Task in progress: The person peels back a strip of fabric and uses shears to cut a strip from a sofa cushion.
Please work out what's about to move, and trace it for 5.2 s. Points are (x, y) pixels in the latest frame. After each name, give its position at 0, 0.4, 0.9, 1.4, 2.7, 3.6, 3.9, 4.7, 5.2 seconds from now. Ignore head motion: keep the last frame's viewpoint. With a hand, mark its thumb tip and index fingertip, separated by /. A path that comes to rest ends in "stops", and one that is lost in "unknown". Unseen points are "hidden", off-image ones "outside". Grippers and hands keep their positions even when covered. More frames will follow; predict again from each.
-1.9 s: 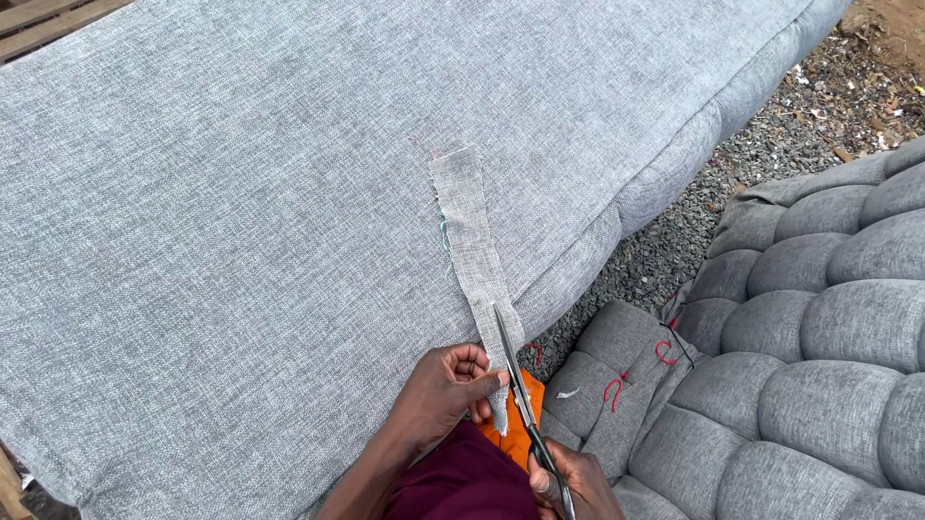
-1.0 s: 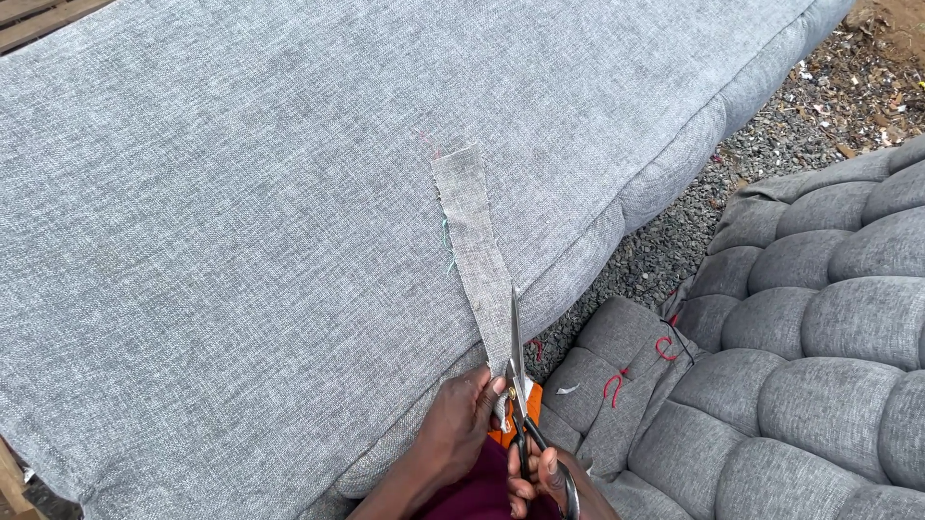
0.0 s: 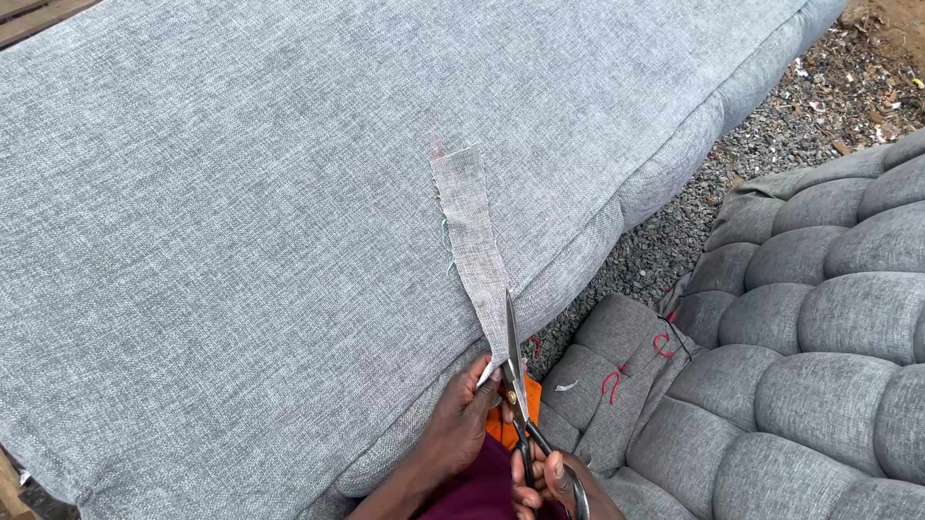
black-handled metal shears: (517, 400) (514, 399) (519, 391) (517, 388) (519, 375) (516, 385) (509, 384) (515, 381) (526, 375)
grey fabric strip with frayed edge: (480, 274) (480, 276) (490, 287) (494, 303) (495, 298) (489, 320) (485, 319) (490, 324) (505, 324)
left hand: (501, 372)/(525, 374) (506, 386)/(541, 402) (512, 397)/(543, 422) (510, 433)/(504, 454) (472, 374)/(472, 346) (494, 336)/(489, 351) (485, 334)/(485, 352) (491, 350)/(496, 366) (499, 363)/(502, 372)
right hand: (552, 454)/(514, 480) (538, 450)/(519, 478) (530, 440)/(516, 468) (535, 447)/(514, 465) (538, 421)/(511, 450) (528, 447)/(527, 470) (530, 446)/(513, 470) (547, 444)/(510, 462) (548, 427)/(525, 457)

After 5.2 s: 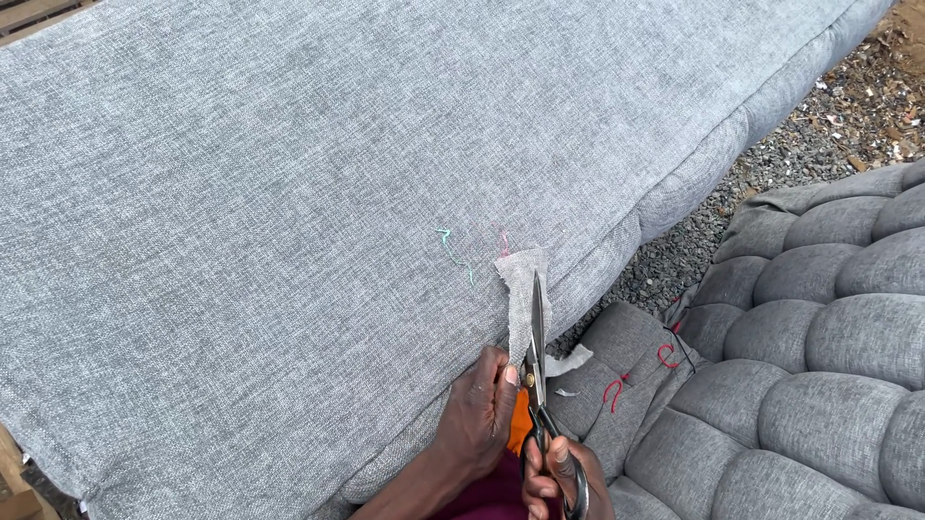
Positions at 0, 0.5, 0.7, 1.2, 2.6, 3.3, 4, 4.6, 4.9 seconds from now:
black-handled metal shears: (536, 383) (544, 379) (548, 374) (557, 370) (470, 221) (459, 237) stops
grey fabric strip with frayed edge: (520, 332) (528, 338) (531, 345) (536, 349) (527, 453) (637, 460) (648, 492) (769, 345) outside
narrow grey fabric strip: hidden hidden hidden hidden hidden (642, 500) outside outside outside
left hand: (513, 371)/(515, 380) (517, 389)/(515, 402) (515, 391)/(513, 405) (516, 402)/(513, 411) (540, 451)/(535, 444) (597, 479)/(583, 470) (626, 440)/(605, 435) (761, 401)/(747, 371) (830, 514)/outside
right hand: (556, 437)/(531, 465) (567, 434)/(531, 458) (575, 438)/(528, 446) (581, 421)/(539, 448) (496, 296)/(513, 260) (693, 480)/(677, 489) outside outside outside

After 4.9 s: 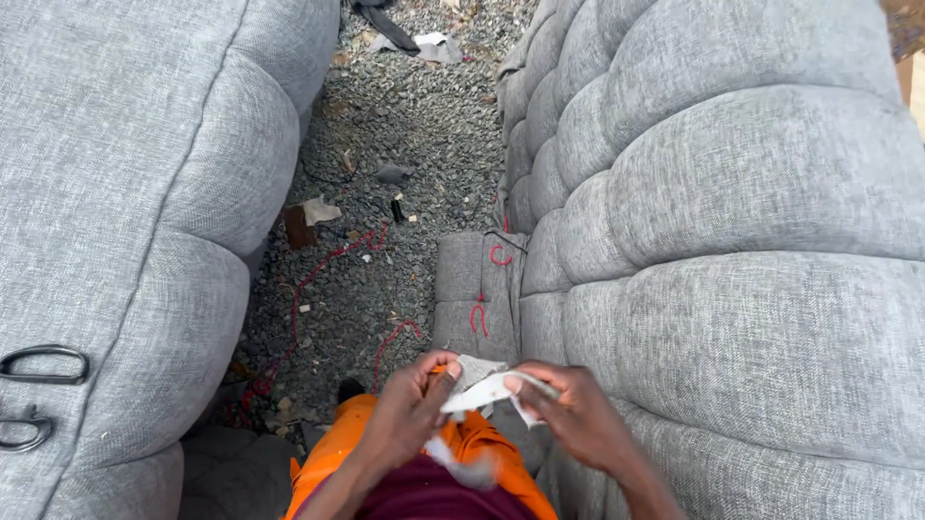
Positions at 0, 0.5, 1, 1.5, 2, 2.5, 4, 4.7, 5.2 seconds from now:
grey fabric strip with frayed edge: (451, 433) (433, 356) (419, 350) (223, 241) hidden hidden (390, 364) (419, 413) (421, 404)
narrow grey fabric strip: (494, 390) (474, 400) (420, 413) (472, 351) (478, 378) (494, 394) (525, 443) (520, 423) (504, 465)
loose grey upholstery fabric sheet: hidden hidden hidden hidden (526, 432) (526, 432) (518, 438) (497, 437) (480, 432)
left hand: (462, 370)/(472, 380) (415, 351)/(412, 358) (359, 327)/(365, 331) (206, 232)/(219, 243) (403, 422)/(399, 424) unknown
right hand: (509, 385)/(504, 405) (544, 402)/(536, 397) (424, 399)/(420, 401) (415, 325)/(419, 356) (447, 329)/(456, 330) (489, 352)/(482, 352) (520, 407)/(521, 409) (489, 404)/(491, 405) (470, 447)/(461, 446)

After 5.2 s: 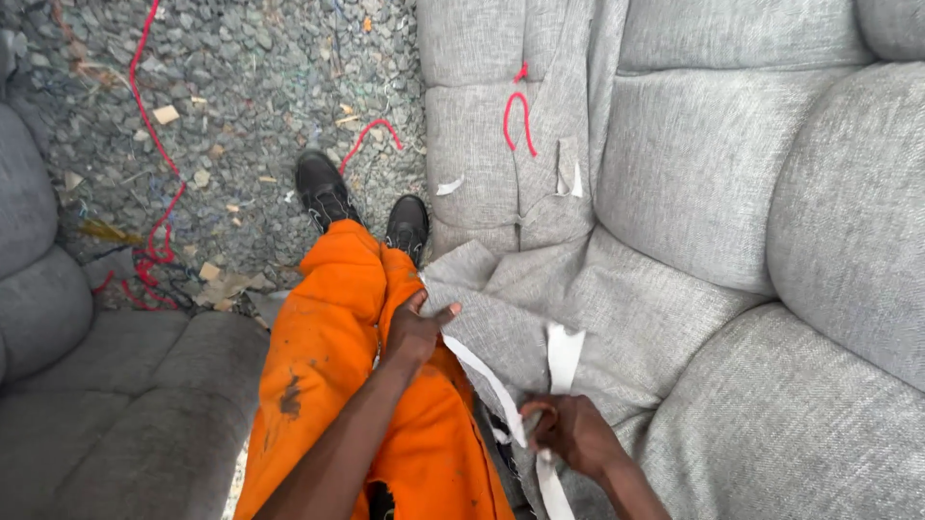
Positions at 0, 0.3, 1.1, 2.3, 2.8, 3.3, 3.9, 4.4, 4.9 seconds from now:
black-handled metal shears: hidden hidden hidden hidden hidden hidden (469, 411) (540, 374) (515, 389)
grey fabric strip with frayed edge: (428, 311) (414, 349) (375, 268) (459, 365) (567, 254) (550, 297) (527, 166) stops
narrow grey fabric strip: (562, 368) (528, 396) (487, 332) hidden hidden (463, 331) (463, 331) (452, 324) (418, 317)
loose grey upholstery fabric sheet: (528, 332) (526, 331) (538, 328) (566, 342) stops
left hand: (458, 305)/(423, 293) (450, 313)/(419, 298) (380, 267)/(359, 256) (76, 428)/(155, 441) unknown
right hand: (537, 426)/(518, 420) (533, 464)/(498, 454) (521, 341)/(511, 337) (464, 414)/(457, 404) (548, 319)/(538, 334) (532, 393)/(510, 379) (453, 325)/(448, 327) (510, 334)/(517, 341) (497, 358)/(503, 363)

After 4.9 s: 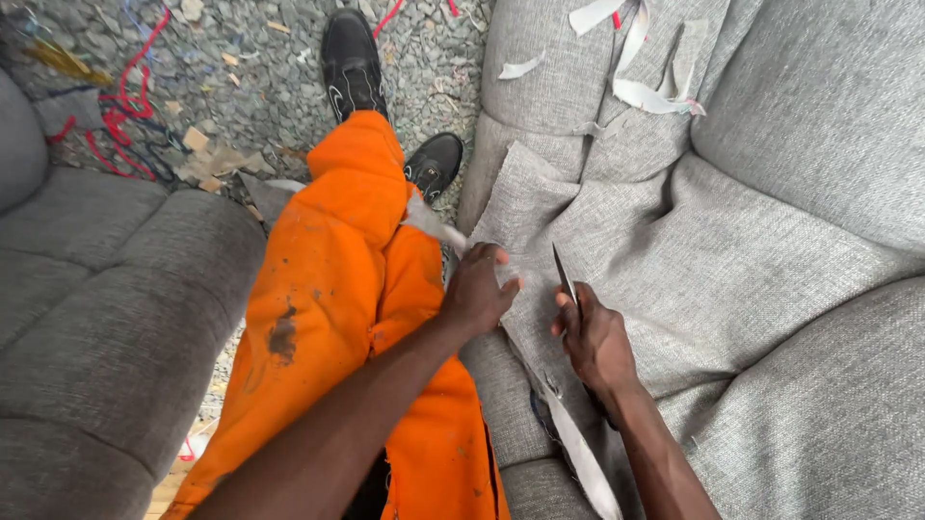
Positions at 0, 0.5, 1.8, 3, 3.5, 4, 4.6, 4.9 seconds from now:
black-handled metal shears: (582, 332) (591, 326) (583, 344) (607, 345) (621, 345) (604, 351) (574, 365) (583, 398)
narrow grey fabric strip: (445, 234) (432, 201) stops
left hand: (516, 283)/(493, 261) (512, 298)/(502, 302) (508, 314)/(494, 314) (496, 296)/(480, 290) (497, 290)/(479, 284) (511, 307)/(495, 323) (498, 334)/(496, 359) (513, 320)/(489, 322)
right hand: (558, 292)/(557, 300) (552, 296)/(564, 312) (533, 312)/(543, 334) (563, 321)/(571, 330) (548, 329)/(560, 348) (553, 322)/(560, 346) (522, 345)/(528, 361) (527, 360)/(543, 370)

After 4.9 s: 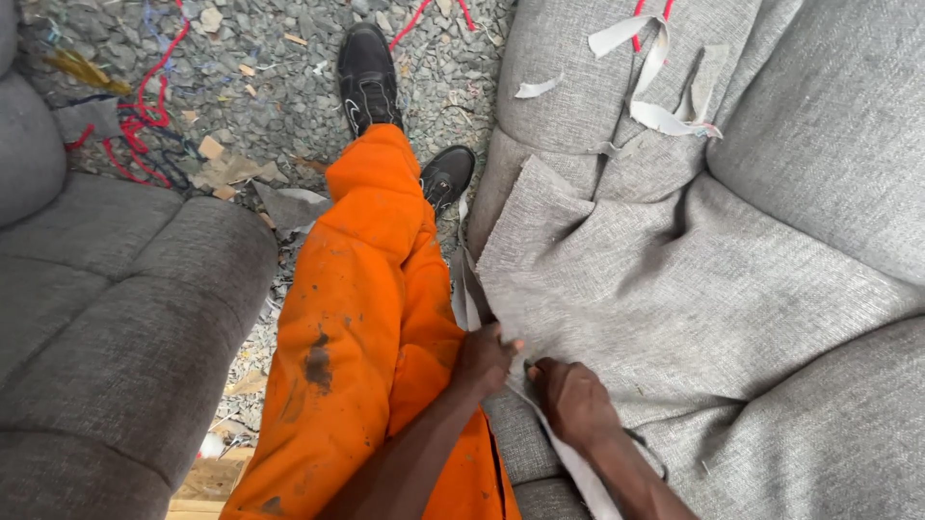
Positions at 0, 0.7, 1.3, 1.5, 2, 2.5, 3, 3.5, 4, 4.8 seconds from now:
black-handled metal shears: (593, 416) (588, 343) (567, 331) (572, 339) (579, 341) (589, 324) (587, 354) (579, 345) (575, 341) (549, 348)
left hand: (523, 335)/(499, 335) (490, 266)/(477, 274) (497, 276)/(477, 297) (483, 303)/(454, 315) (497, 331)/(484, 336) (506, 315)/(496, 325) (496, 306)/(488, 322) (489, 294)/(475, 293) (500, 315)/(489, 328) (484, 316)/(480, 324)
right hand: (538, 377)/(552, 386) (539, 318)/(555, 331) (519, 307)/(542, 310) (529, 319)/(552, 319) (559, 358)/(563, 328) (550, 318)/(560, 311) (531, 334)/(557, 331) (534, 325)/(544, 328) (533, 331)/(547, 325) (500, 314)/(508, 330)

